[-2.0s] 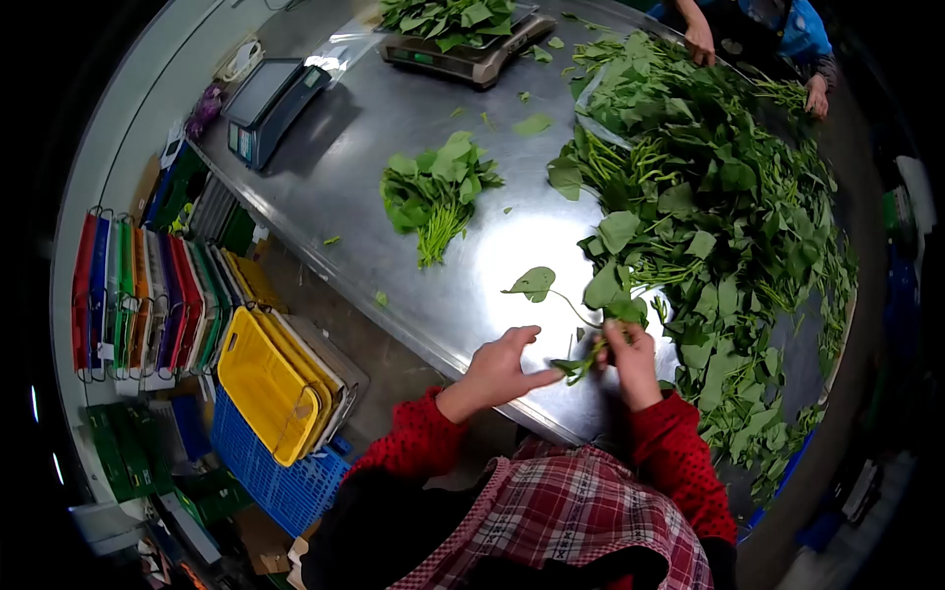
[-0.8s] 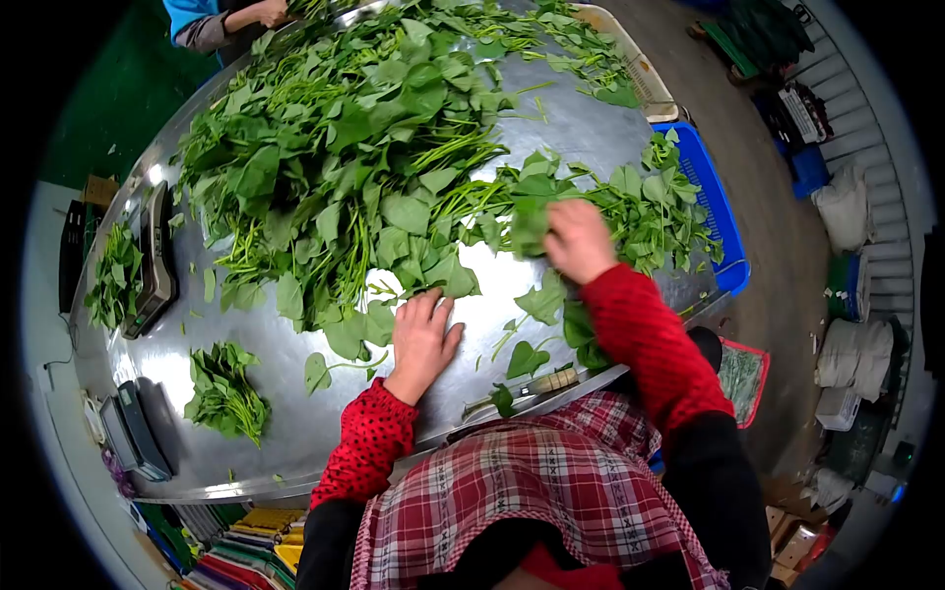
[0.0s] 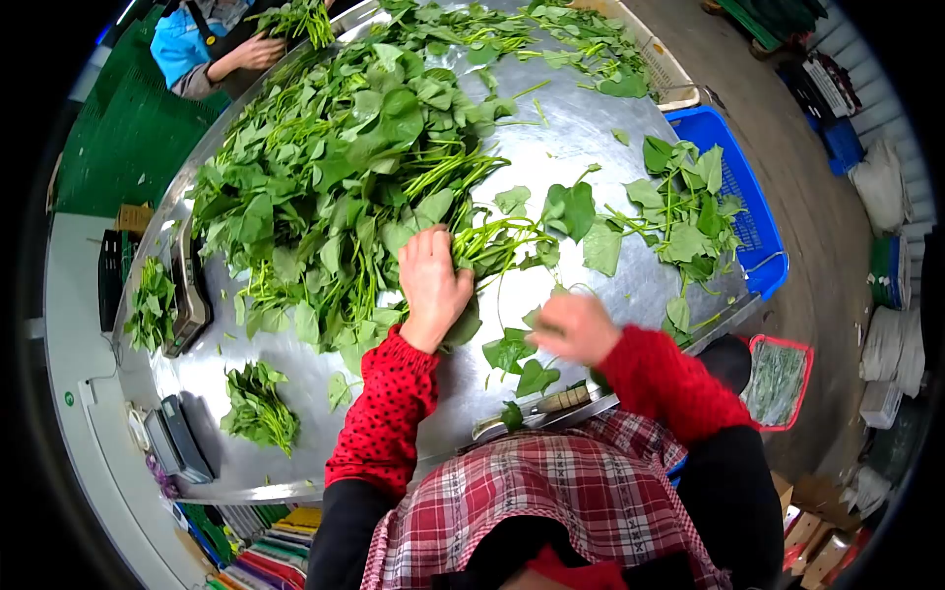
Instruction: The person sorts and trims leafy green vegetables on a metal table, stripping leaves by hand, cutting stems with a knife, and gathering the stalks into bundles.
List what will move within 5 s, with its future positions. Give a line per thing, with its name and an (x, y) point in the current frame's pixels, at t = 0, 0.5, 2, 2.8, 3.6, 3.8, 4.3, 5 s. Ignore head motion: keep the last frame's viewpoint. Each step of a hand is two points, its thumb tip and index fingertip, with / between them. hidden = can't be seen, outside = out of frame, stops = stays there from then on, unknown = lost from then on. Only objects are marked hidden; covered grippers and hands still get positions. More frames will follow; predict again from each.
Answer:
curved knife with wooden handle: (543, 409) (587, 394) (581, 277) (591, 254) (482, 356) (562, 332) (549, 290) (581, 327)
small bunch of leafy stalks: (475, 254) (447, 306) (474, 325) (436, 333) (269, 397) stops
heap of loose leaves and trimmings: (682, 209) (682, 209) (682, 209) (673, 227) (680, 213) stops
left hand: (459, 264)/(451, 239) (446, 313)/(439, 301) (429, 302)/(437, 306) (417, 434)/(411, 418) (290, 440)/(285, 429) (304, 433)/(294, 419) (414, 121)/(378, 58) (418, 228)/(422, 207)
right hand: (532, 342)/(545, 325) (586, 388)/(594, 375) (573, 315)/(577, 323) (577, 266)/(567, 281) (455, 383)/(450, 369) (529, 311)/(528, 299) (546, 316)/(551, 303) (494, 171)/(497, 146)

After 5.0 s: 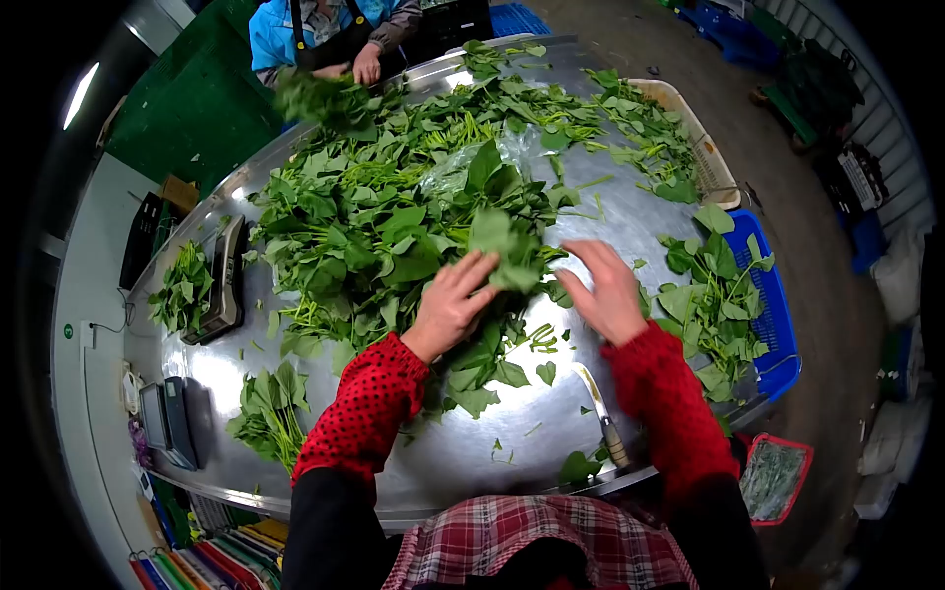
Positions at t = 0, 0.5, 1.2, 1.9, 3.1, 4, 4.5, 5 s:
large bunch of leafy stalks: (495, 265) (480, 266) (474, 400) (449, 414) (449, 424) (461, 410) (408, 409) (416, 429)
left hand: (481, 303)/(489, 285) (468, 263)/(470, 230) (514, 492)/(508, 482) (489, 439)/(495, 437) (468, 445)/(491, 443) (492, 442)/(506, 436) (460, 461)/(475, 440) (460, 444)/(472, 441)
right hand: (563, 269)/(569, 246) (545, 271)/(541, 243) (524, 452)/(531, 439) (503, 443)/(507, 434) (498, 442)/(505, 448) (507, 448)/(506, 438) (516, 278)/(517, 275) (501, 407)/(503, 406)

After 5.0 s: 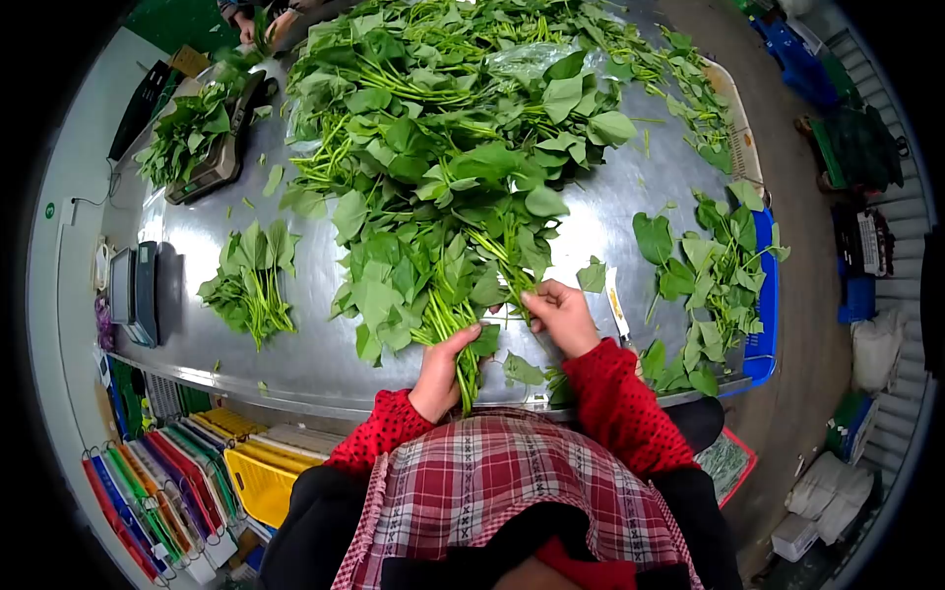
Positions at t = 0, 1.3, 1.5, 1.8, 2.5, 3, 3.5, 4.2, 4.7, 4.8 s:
large bunch of leafy stalks: (425, 302) (319, 317) (371, 306) (429, 312) (305, 345) (336, 337) (217, 372) (340, 361) (326, 341) (307, 325)
left hand: (472, 327)/(483, 327) (370, 331)/(371, 322) (417, 334)/(421, 328) (454, 350)/(469, 341) (357, 355)/(345, 344) (380, 359)/(391, 352) (282, 366)/(258, 354) (386, 393)/(388, 376) (365, 383)/(352, 357) (356, 369)/(342, 343)
right hand: (523, 296)/(522, 297) (565, 289)/(567, 292) (559, 366)/(559, 350) (497, 396)/(492, 380) (464, 245)/(489, 238) (443, 345)/(450, 348) (368, 312)/(364, 291) (387, 372)/(389, 356) (478, 257)/(503, 232) (476, 231)/(504, 205)

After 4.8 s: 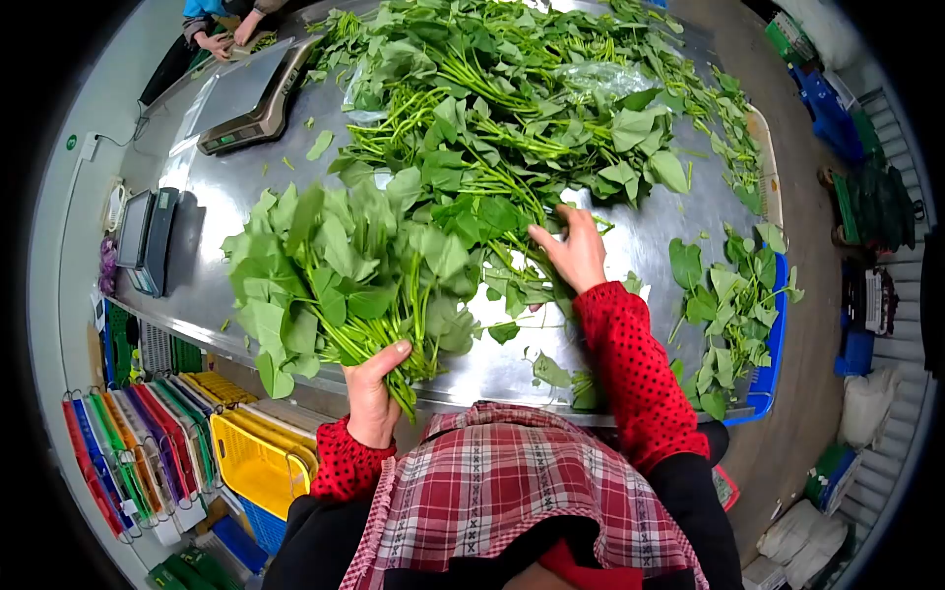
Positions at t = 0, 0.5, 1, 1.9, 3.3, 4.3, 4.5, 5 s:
curved knife with wooden handle: (645, 339) (645, 339) (645, 339) (645, 339) (655, 350) (670, 279) (655, 316) (561, 306)
large bunch of leafy stalks: (357, 292) (416, 315) (420, 312) (422, 294) (517, 259) (633, 293) (652, 294) (444, 300)
left hand: (405, 345)/(391, 317) (447, 345)/(456, 341) (455, 356)/(462, 348) (459, 319)/(476, 321) (510, 253)/(510, 221) (657, 285)/(638, 269) (689, 257)/(687, 250) (468, 288)/(470, 244)
right hand: (534, 229)/(562, 209) (494, 355)/(493, 344) (470, 336)/(490, 359) (453, 376)/(453, 355) (653, 340)/(677, 320) (676, 307)/(690, 305) (659, 332)/(671, 330) (563, 331)/(574, 326)

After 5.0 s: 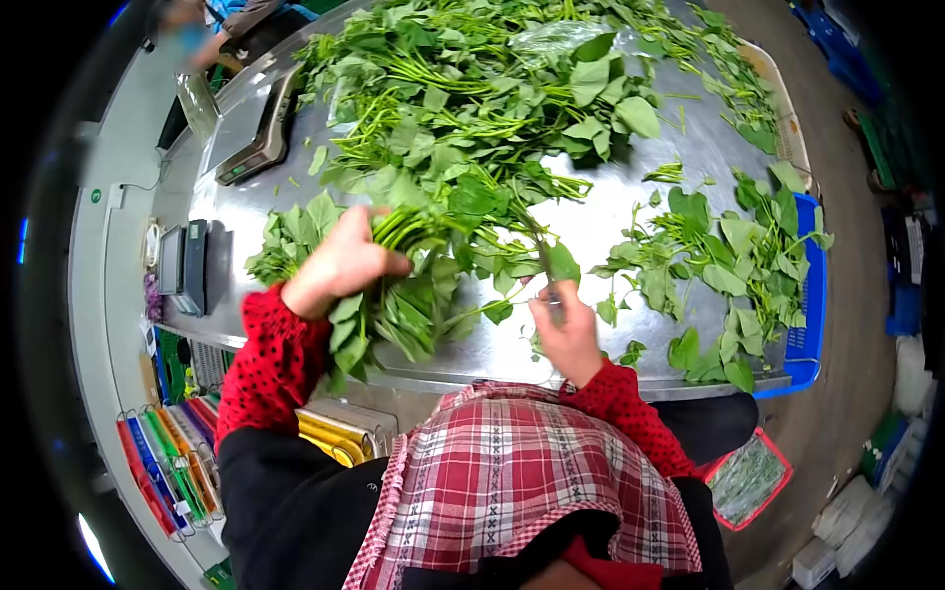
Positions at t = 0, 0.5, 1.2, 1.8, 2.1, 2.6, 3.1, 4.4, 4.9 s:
curved knife with wooden handle: (548, 277) (519, 281) (687, 292) (697, 310) stops
large bunch of leafy stalks: (391, 280) (369, 286) (548, 297) (563, 315) (569, 328) (552, 320) (543, 314) (480, 361) (482, 358)
left hand: (408, 266)/(415, 226) (362, 272)/(359, 248) (578, 270)/(602, 245) (561, 301)/(519, 266) (565, 353)/(561, 320) (546, 320)/(542, 318) (531, 334)/(540, 317) (441, 417)/(467, 372) (443, 417)/(470, 370)
right hand: (532, 300)/(544, 294) (505, 315)/(513, 316) (702, 278)/(724, 254) (582, 326)/(582, 313) (574, 350)/(567, 332) (551, 338)/(550, 318) (540, 335)/(528, 332) (670, 294)/(644, 301) (573, 373)/(568, 377)

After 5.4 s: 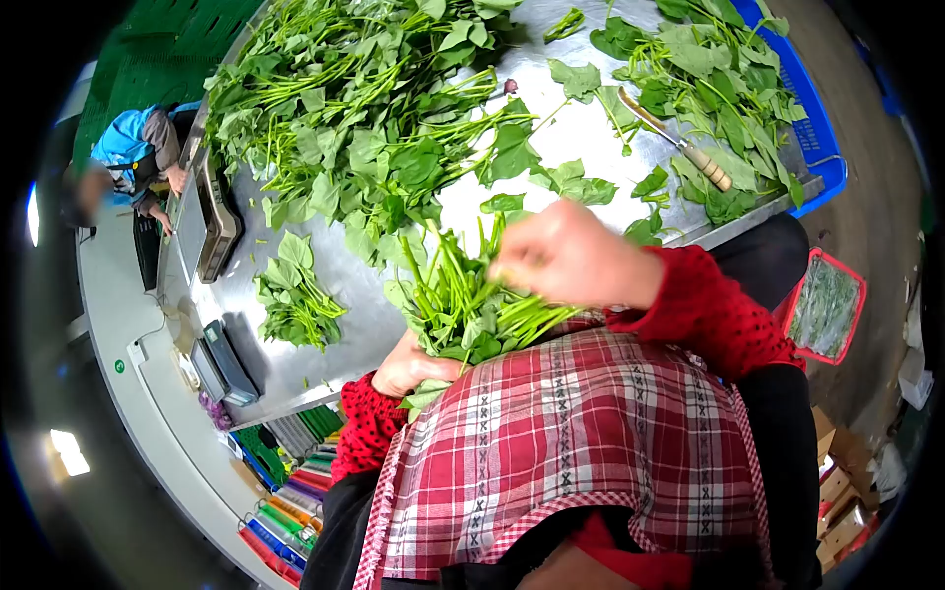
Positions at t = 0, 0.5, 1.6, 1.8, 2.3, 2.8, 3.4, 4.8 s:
large bunch of leafy stalks: (461, 307) (475, 301) (486, 302) (474, 309) (480, 307) (479, 304) (497, 325) (488, 310)
left hand: (462, 372)/(467, 312) (461, 372)/(462, 310) (470, 363)/(465, 295) (472, 362)/(472, 292) (467, 364)/(462, 292) (467, 355)/(465, 302) (486, 370)/(499, 327) (474, 370)/(483, 309)
right hand: (501, 275)/(516, 262) (547, 158)/(558, 177) (563, 174)/(562, 153) (514, 310)/(508, 278) (523, 279)/(528, 275) (509, 222)/(519, 200) (473, 292)/(492, 271) (506, 269)/(494, 266)

